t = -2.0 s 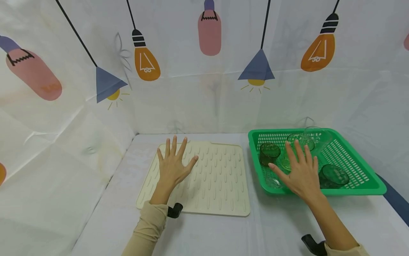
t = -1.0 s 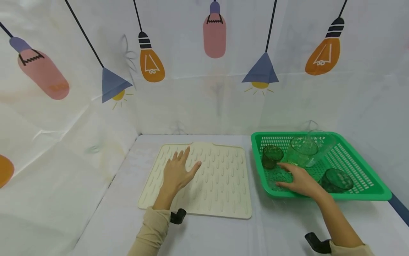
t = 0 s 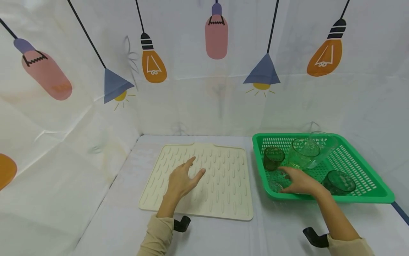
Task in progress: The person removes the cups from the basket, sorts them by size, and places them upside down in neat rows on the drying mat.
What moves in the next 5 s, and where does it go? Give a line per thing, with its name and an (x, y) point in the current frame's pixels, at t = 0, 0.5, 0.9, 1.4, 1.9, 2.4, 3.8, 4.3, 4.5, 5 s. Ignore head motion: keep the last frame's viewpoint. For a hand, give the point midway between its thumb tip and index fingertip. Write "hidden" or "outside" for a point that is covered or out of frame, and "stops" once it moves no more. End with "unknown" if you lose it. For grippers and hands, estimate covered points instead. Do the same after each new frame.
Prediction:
small clear glass: (280, 183) (283, 176) (284, 163) (271, 164) (250, 166) (238, 170) (230, 171) (228, 172) stops
left hand: (200, 165) (203, 167) (206, 168) (213, 170) (223, 170) (228, 170) (232, 172) stops
right hand: (282, 183) (286, 175) (289, 161) (274, 160) (252, 164) (239, 169) (231, 171) stops

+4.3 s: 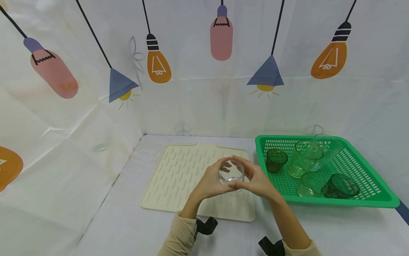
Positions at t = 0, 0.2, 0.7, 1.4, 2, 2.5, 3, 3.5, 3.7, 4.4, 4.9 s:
small clear glass: (231, 173) (231, 173) (229, 174) (229, 174) (231, 169) (231, 166) (232, 165) (233, 166) (236, 163) (232, 162) (226, 160)
left hand: (236, 174) (236, 174) (234, 174) (230, 173) (229, 170) (226, 167) (226, 166) (224, 168) (216, 173) (166, 188) (142, 201)
right hand: (233, 171) (232, 171) (236, 171) (248, 171) (250, 169) (246, 169) (239, 168) (239, 166) (243, 164) (240, 162) (232, 158)

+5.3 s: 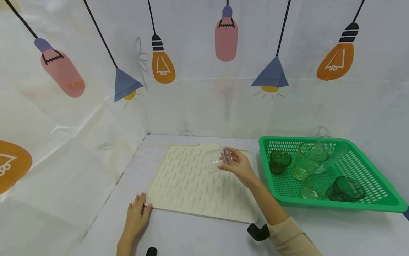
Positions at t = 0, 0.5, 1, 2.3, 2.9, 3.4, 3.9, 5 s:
small clear glass: (219, 159) (208, 157) (197, 156) (185, 159) stops
right hand: (223, 158) (209, 156) (196, 155) (183, 154) (191, 157) (212, 161) (239, 169) (300, 177)

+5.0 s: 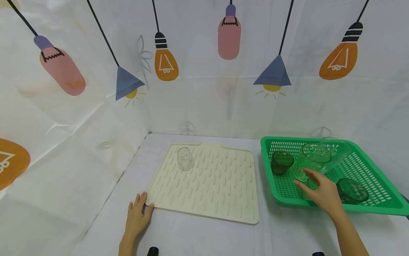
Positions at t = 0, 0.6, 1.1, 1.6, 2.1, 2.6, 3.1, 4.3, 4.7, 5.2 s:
small amber glass: (282, 162) (282, 162) (282, 162) (281, 163) (279, 163) (280, 169) (286, 165) (266, 174) (255, 176) (240, 180)
right hand: (303, 178) (290, 161) (285, 156) (281, 156) (281, 163) (282, 171) (289, 163) (269, 172) (256, 174) (242, 177)

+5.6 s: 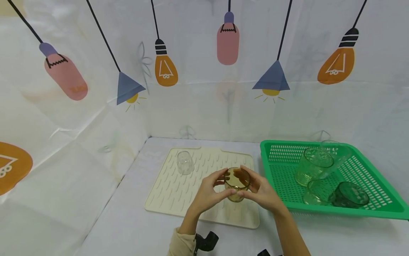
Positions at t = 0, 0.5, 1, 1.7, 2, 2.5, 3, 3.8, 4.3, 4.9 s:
small amber glass: (236, 184) (234, 184) (232, 184) (229, 183) (230, 180) (233, 181) (235, 179) (240, 175) (238, 173) (229, 170)
left hand: (233, 181) (233, 181) (235, 183) (227, 183) (224, 181) (225, 182) (218, 181) (162, 195) (144, 204) (147, 206)
right hand: (241, 181) (237, 184) (235, 185) (243, 186) (242, 185) (238, 180) (240, 178) (247, 175) (245, 173) (235, 169)

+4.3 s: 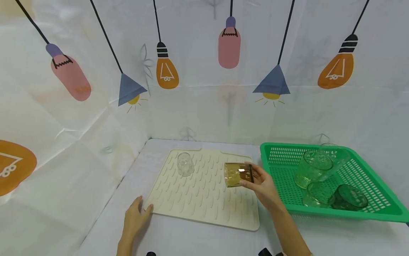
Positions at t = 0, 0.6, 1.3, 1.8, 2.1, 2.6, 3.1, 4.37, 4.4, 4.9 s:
small amber glass: (238, 174) (229, 170) (215, 165) (208, 164) (205, 164) (201, 164) stops
right hand: (245, 174) (235, 170) (219, 163) (209, 162) (206, 159) (201, 160) (199, 161) (218, 168) (219, 168) (236, 174)

